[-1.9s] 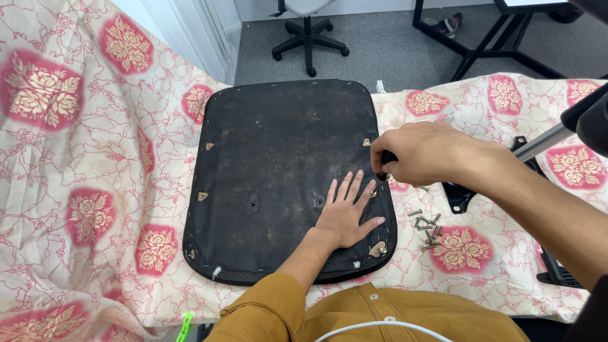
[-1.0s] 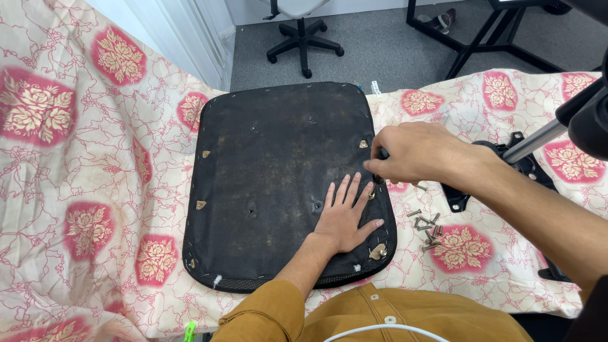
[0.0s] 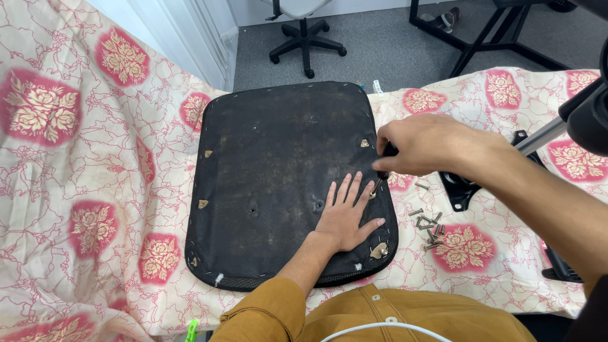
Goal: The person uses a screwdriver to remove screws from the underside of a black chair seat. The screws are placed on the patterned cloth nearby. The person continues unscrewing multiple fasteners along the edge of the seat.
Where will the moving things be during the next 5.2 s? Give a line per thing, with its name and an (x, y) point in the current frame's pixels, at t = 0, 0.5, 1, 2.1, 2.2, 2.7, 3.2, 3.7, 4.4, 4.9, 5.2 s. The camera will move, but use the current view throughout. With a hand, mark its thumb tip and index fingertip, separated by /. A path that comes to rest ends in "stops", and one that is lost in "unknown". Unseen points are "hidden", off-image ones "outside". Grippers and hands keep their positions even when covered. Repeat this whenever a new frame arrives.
right hand: (379, 168)/(388, 153) (383, 164)/(385, 162) (394, 172)/(386, 166) (385, 162)/(398, 161) (390, 172)/(391, 151) (383, 170)/(381, 166) (398, 168)/(384, 162) (379, 159)/(385, 156) (389, 173)/(388, 166) (397, 171)/(390, 162) (397, 170)/(390, 166)

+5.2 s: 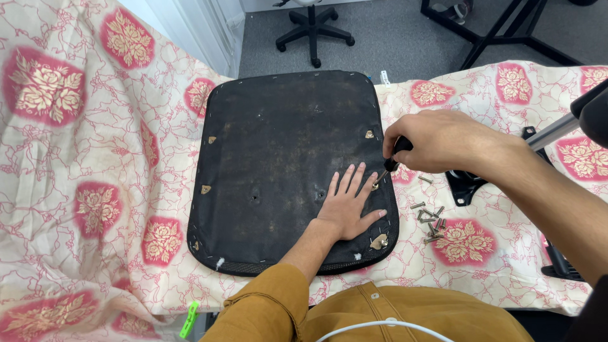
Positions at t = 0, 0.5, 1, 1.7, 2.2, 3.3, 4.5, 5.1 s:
right hand: (401, 161)/(394, 157) (390, 162)/(391, 160) (398, 153)/(388, 149) (387, 158)/(389, 145) (386, 147)/(395, 145) (404, 150)/(396, 147) (382, 144)/(402, 133) (397, 160)/(392, 158)

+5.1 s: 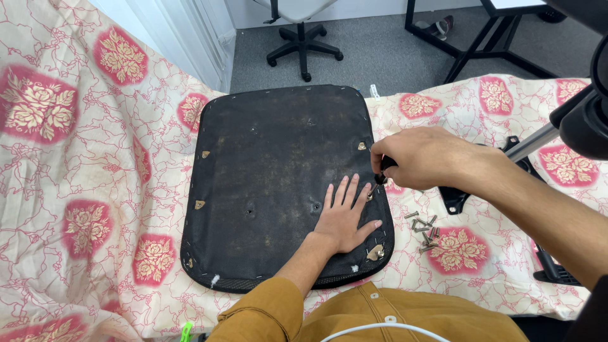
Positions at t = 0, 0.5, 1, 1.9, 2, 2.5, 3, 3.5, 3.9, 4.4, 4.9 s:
right hand: (389, 174)/(384, 171) (382, 170)/(383, 166) (373, 162)/(380, 157) (365, 157)/(387, 165) (372, 166)/(382, 158) (386, 169)/(382, 168) (390, 166)/(382, 159) (382, 165)/(388, 160) (383, 161)/(386, 158) (385, 176)/(380, 170) (390, 177)/(378, 167)

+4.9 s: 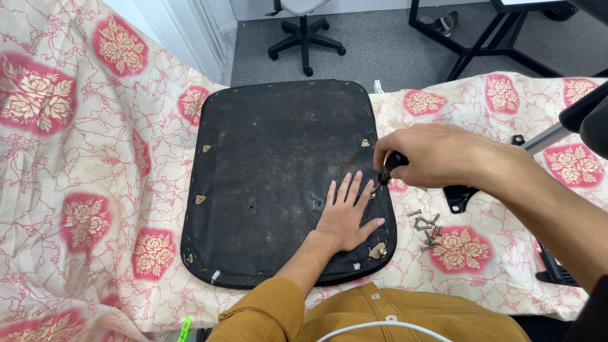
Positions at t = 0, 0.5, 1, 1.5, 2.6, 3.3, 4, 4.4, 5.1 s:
right hand: (395, 176)/(383, 166) (374, 167)/(390, 169) (388, 164)/(384, 161) (395, 170)/(385, 162) (393, 171)/(385, 167) (393, 171)/(387, 172) (396, 167)/(388, 163) (400, 170)/(391, 160) (383, 163)/(390, 159)

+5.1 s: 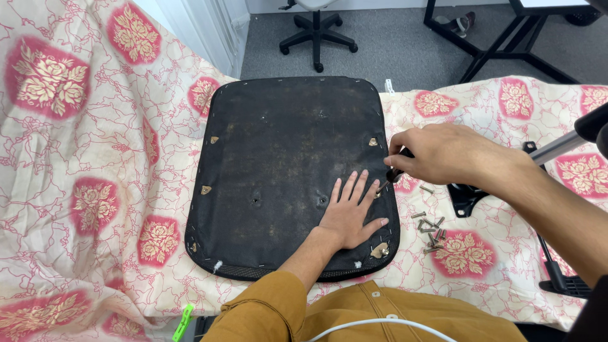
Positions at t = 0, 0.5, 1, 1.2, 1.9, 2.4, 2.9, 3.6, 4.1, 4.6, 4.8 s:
right hand: (391, 164)/(398, 160) (401, 165)/(395, 161) (385, 158)/(395, 156) (394, 171)/(389, 163) (397, 167)/(389, 160) (386, 164)/(395, 158) (386, 159)/(383, 158) (393, 167)/(387, 165) (383, 162)/(386, 157) (409, 170)/(393, 164) (402, 170)/(390, 167)

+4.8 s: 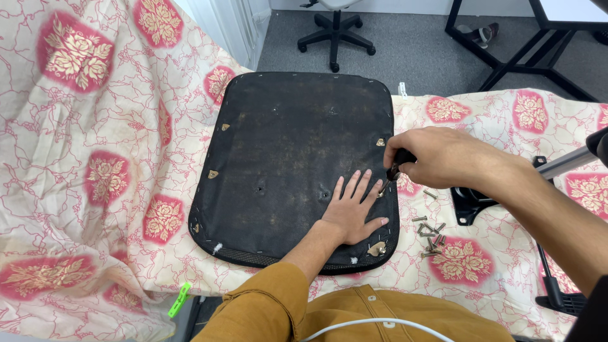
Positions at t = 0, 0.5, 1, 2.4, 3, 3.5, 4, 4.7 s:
right hand: (404, 170)/(392, 167) (393, 170)/(399, 167) (398, 167)/(393, 161) (408, 162)/(400, 161) (415, 163)/(397, 153) (385, 160)/(401, 158) (406, 163)/(398, 164) (404, 167)/(396, 166)

